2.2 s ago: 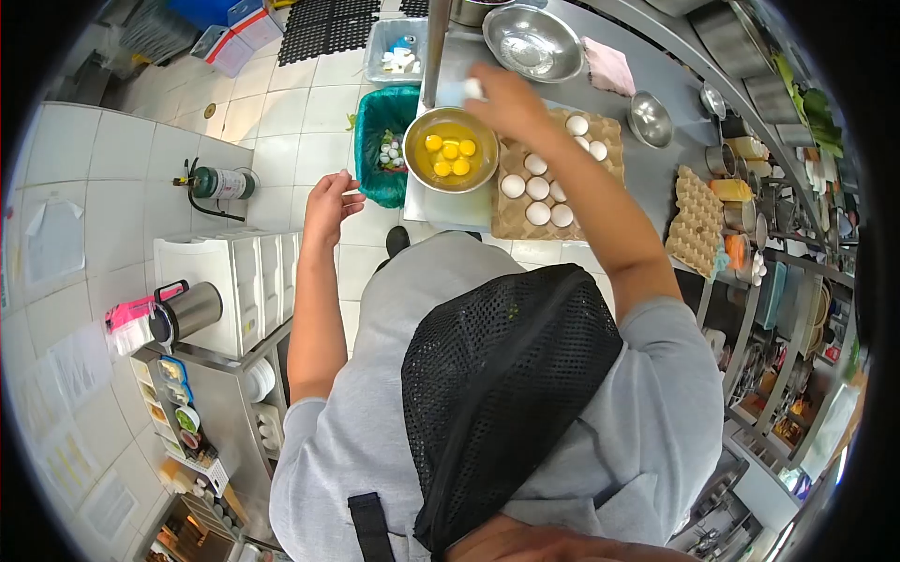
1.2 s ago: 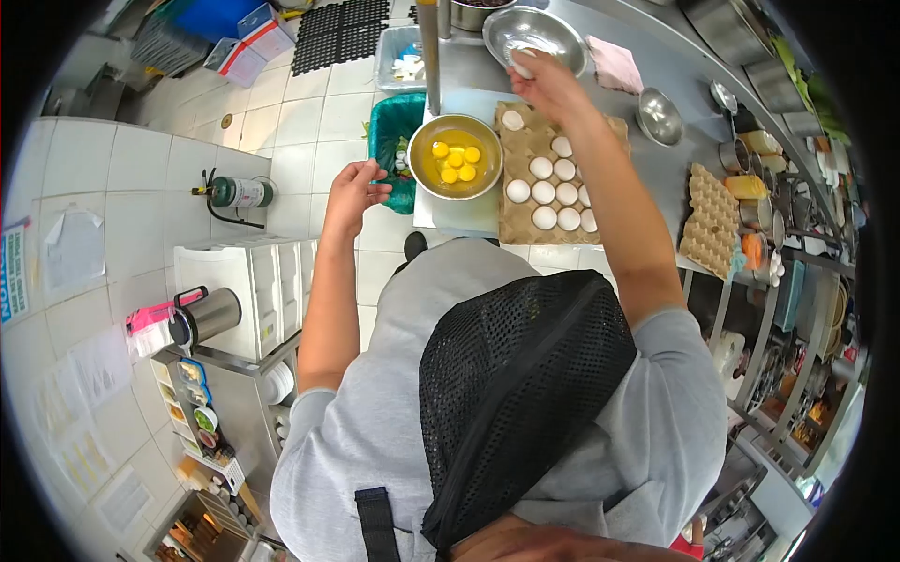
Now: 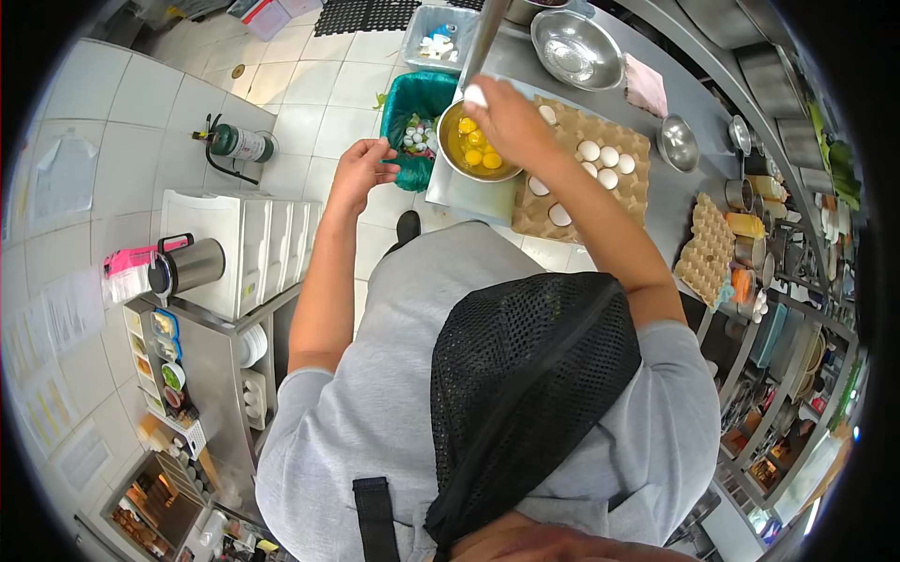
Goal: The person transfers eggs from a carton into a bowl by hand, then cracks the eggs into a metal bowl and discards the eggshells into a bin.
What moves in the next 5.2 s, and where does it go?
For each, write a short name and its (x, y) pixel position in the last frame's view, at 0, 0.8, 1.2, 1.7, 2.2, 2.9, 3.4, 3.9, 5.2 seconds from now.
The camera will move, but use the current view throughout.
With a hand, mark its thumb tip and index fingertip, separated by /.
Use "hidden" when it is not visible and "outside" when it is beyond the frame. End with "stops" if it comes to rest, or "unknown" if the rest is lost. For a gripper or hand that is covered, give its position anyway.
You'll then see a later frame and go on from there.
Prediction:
white egg: (539, 184) (538, 183) (542, 98) (520, 34) (475, 123) (425, 77) hidden hidden hidden
white egg: (563, 190) (563, 190) (563, 190) (563, 190) (563, 190) (563, 190) (564, 192) (539, 83) (478, 125)
left hand: (386, 135)/(389, 142) (400, 129)/(403, 138) (397, 124)/(402, 133) (371, 140)/(376, 147) (391, 134)/(395, 140) (378, 131)/(383, 138) (416, 126)/(419, 135) (395, 130)/(399, 139) (398, 136)/(401, 144)
right hand: (467, 104)/(477, 81) (536, 189)/(539, 167) (557, 86)/(536, 83) (515, 19)/(503, 34) (466, 132)/(476, 115) (451, 81)/(461, 54) (578, 196)/(567, 188) (541, 66)/(528, 66) (463, 133)/(480, 118)

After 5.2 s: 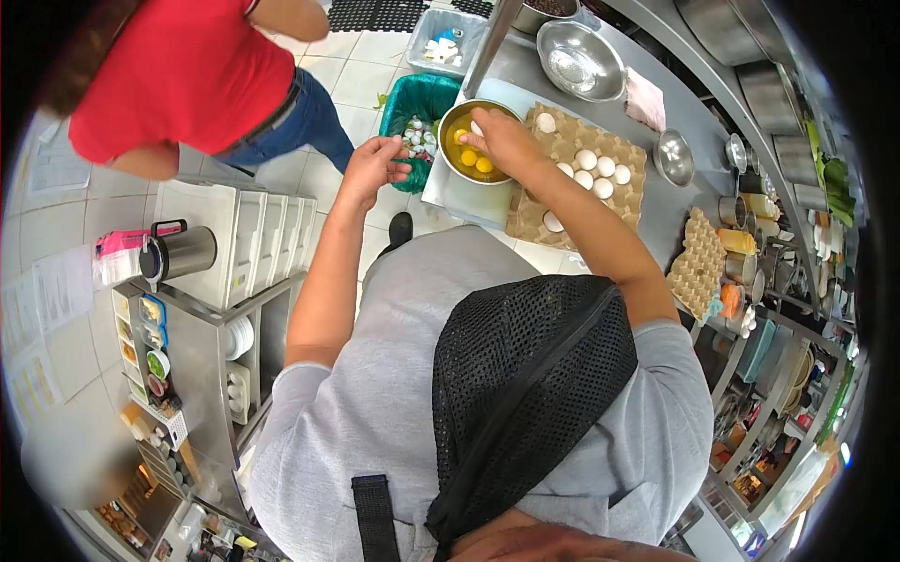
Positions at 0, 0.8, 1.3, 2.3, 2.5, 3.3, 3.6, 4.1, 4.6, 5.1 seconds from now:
white egg: (478, 128) (484, 104) (416, 90) hidden hidden hidden hidden hidden hidden hidden
white egg: (553, 221) (553, 221) (553, 221) (534, 58) (507, 44) (479, 128) (487, 106) (442, 93) hidden hidden
white egg: (564, 171) (564, 171) (564, 171) (564, 171) (564, 171) (564, 171) (565, 172) (566, 173) (567, 174) (530, 51)
left hand: (399, 133)/(402, 142) (388, 134)/(392, 142) (394, 133)/(398, 140) (401, 126)/(404, 135) (375, 135)/(380, 143) (384, 134)/(387, 140) (368, 141)/(372, 148) (384, 134)/(388, 140) (413, 125)/(416, 135) (366, 137)/(373, 144)
right hand: (464, 135)/(481, 121) (471, 105)/(481, 88) (436, 85)/(449, 62) (533, 46)/(523, 52) (523, 24)/(510, 39) (467, 134)/(483, 123) (480, 109)/(487, 87) (472, 86)/(479, 62) (573, 180)/(564, 161) (532, 37)/(521, 49)

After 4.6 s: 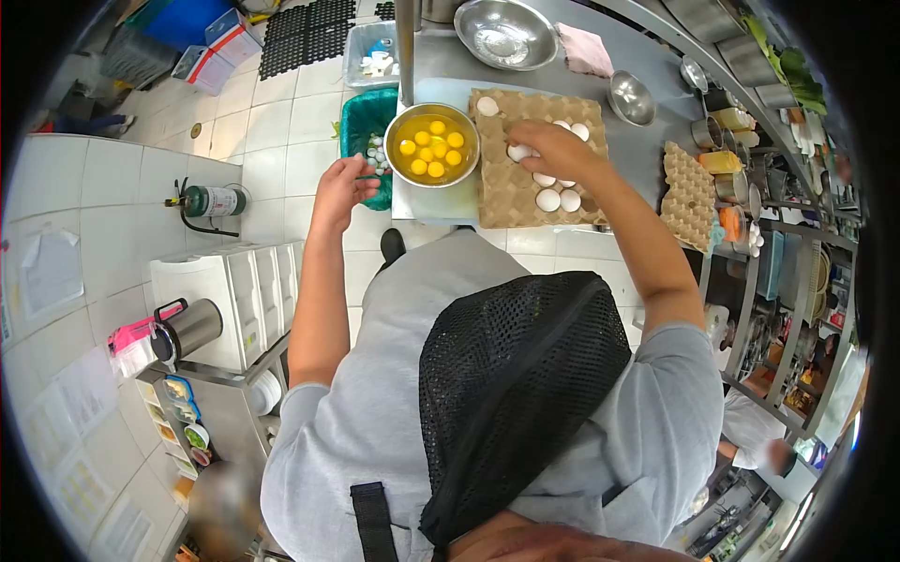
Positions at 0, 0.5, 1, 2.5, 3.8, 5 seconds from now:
white egg: (520, 152) (446, 43) (431, 105) hidden hidden hidden
white egg: (560, 128) hidden hidden (538, 127) (414, 131) hidden
left hand: (357, 152)/(365, 160) (319, 177)/(328, 181) (304, 189)/(315, 191) (374, 141)/(380, 150) (348, 170)/(356, 176) (341, 175)/(348, 176)
right hand: (528, 156)/(513, 140) (442, 28)/(437, 44) (418, 100)/(424, 101) (541, 131)/(539, 119) (412, 139)/(421, 124) (565, 134)/(560, 111)

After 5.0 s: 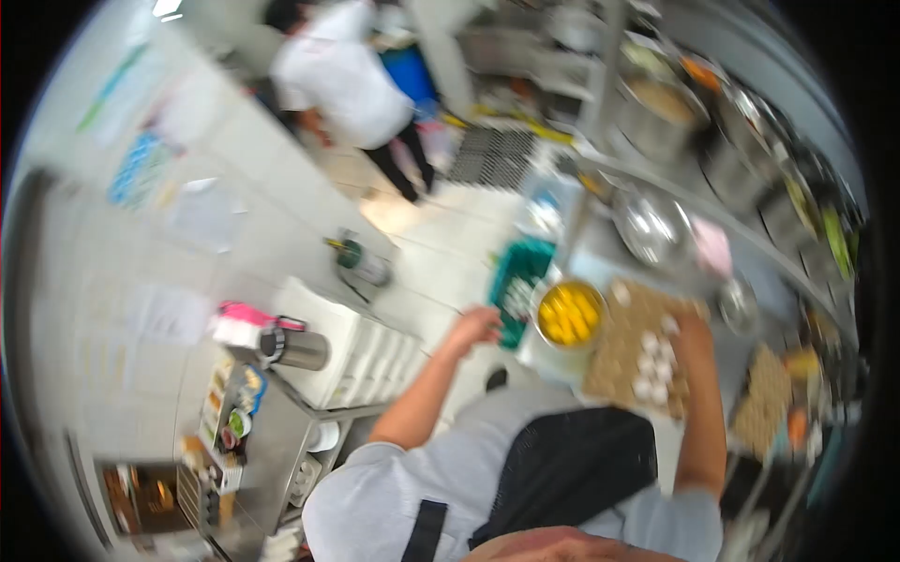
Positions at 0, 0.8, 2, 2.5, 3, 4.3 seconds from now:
white egg: (669, 325) (618, 225) (568, 264) hidden hidden hidden
white egg: (683, 331) (683, 331) (683, 331) (683, 331) (692, 315) (562, 298)
white egg: (648, 341) hidden hidden hidden (651, 344) (483, 305)
left hand: (493, 308)/(496, 311) (474, 308)/(480, 311) (491, 305)/(495, 312) (536, 314)/(533, 313) (650, 347)/(659, 337) (471, 295)/(485, 296)
right hand: (671, 331)/(673, 309) (620, 212)/(612, 216) (560, 274)/(572, 253) (634, 302)/(642, 289) (693, 308)/(693, 304) (554, 301)/(565, 292)

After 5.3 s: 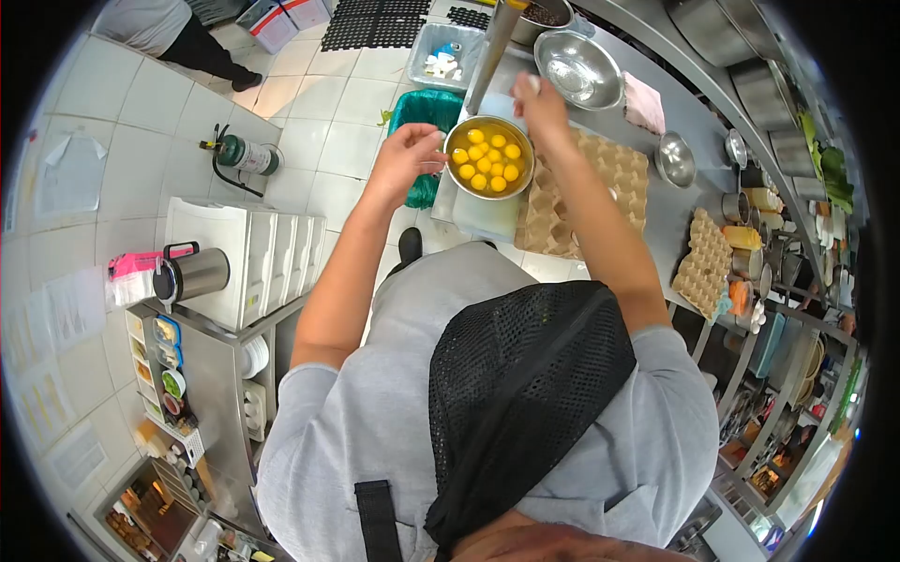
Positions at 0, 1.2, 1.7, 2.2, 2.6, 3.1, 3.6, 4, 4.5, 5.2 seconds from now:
white egg: (532, 86) (440, 73) hidden hidden hidden hidden hidden hidden hidden hidden
white egg: (607, 196) (607, 196) (609, 196) (593, 122) (513, 59) (488, 140) (437, 99) hidden hidden hidden
white egg: hidden hidden (593, 214) (555, 179) (378, 165) (391, 155) (415, 133) (535, 73) (514, 91) (444, 74)
left hand: (440, 131)/(435, 127) (406, 151)/(407, 153) (580, 223)/(591, 210) (558, 184)/(559, 168) (368, 155)/(374, 151) (378, 145)/(390, 145) (409, 122)/(412, 121) (417, 122)/(411, 116) (379, 146)/(380, 147) (410, 140)/(410, 143)
right hand: (510, 75)/(512, 78) (443, 86)/(452, 50) (611, 190)/(618, 184) (601, 109)/(591, 106) (515, 46)/(503, 62) (480, 144)/(490, 127) (444, 114)/(452, 67) (517, 66)/(519, 68) (510, 81)/(505, 85) (448, 89)/(455, 57)

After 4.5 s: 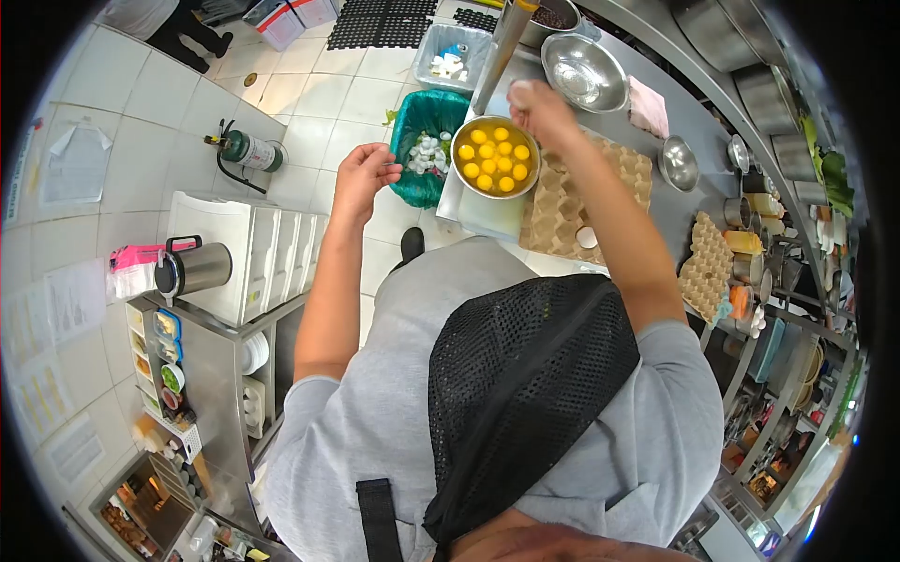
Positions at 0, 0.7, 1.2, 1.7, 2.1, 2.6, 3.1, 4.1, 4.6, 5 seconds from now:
white egg: (522, 91) (454, 72) hidden hidden hidden hidden hidden hidden hidden hidden
white egg: hidden hidden (609, 219) (614, 129) (511, 62) (493, 137) (457, 68) hidden hidden hidden
white egg: (586, 237) (586, 237) (586, 237) (534, 179) (387, 149) (408, 139) (411, 131) (526, 93) (503, 119) (449, 100)
left hand: (387, 143)/(388, 144) (418, 137)/(418, 141) (592, 245)/(598, 229) (550, 184)/(542, 168) (387, 139)/(389, 137) (398, 126)/(405, 130) (405, 120)/(407, 122) (433, 132)/(430, 130) (424, 136)/(423, 138) (423, 132)/(422, 134)
right hand: (518, 82)/(513, 85) (458, 88)/(465, 56) (621, 224)/(621, 205) (627, 127)/(610, 123) (528, 39)/(518, 56) (484, 139)/(496, 125) (461, 81)/(471, 46) (530, 75)/(516, 85) (495, 125)/(507, 105) (464, 105)/(475, 76)

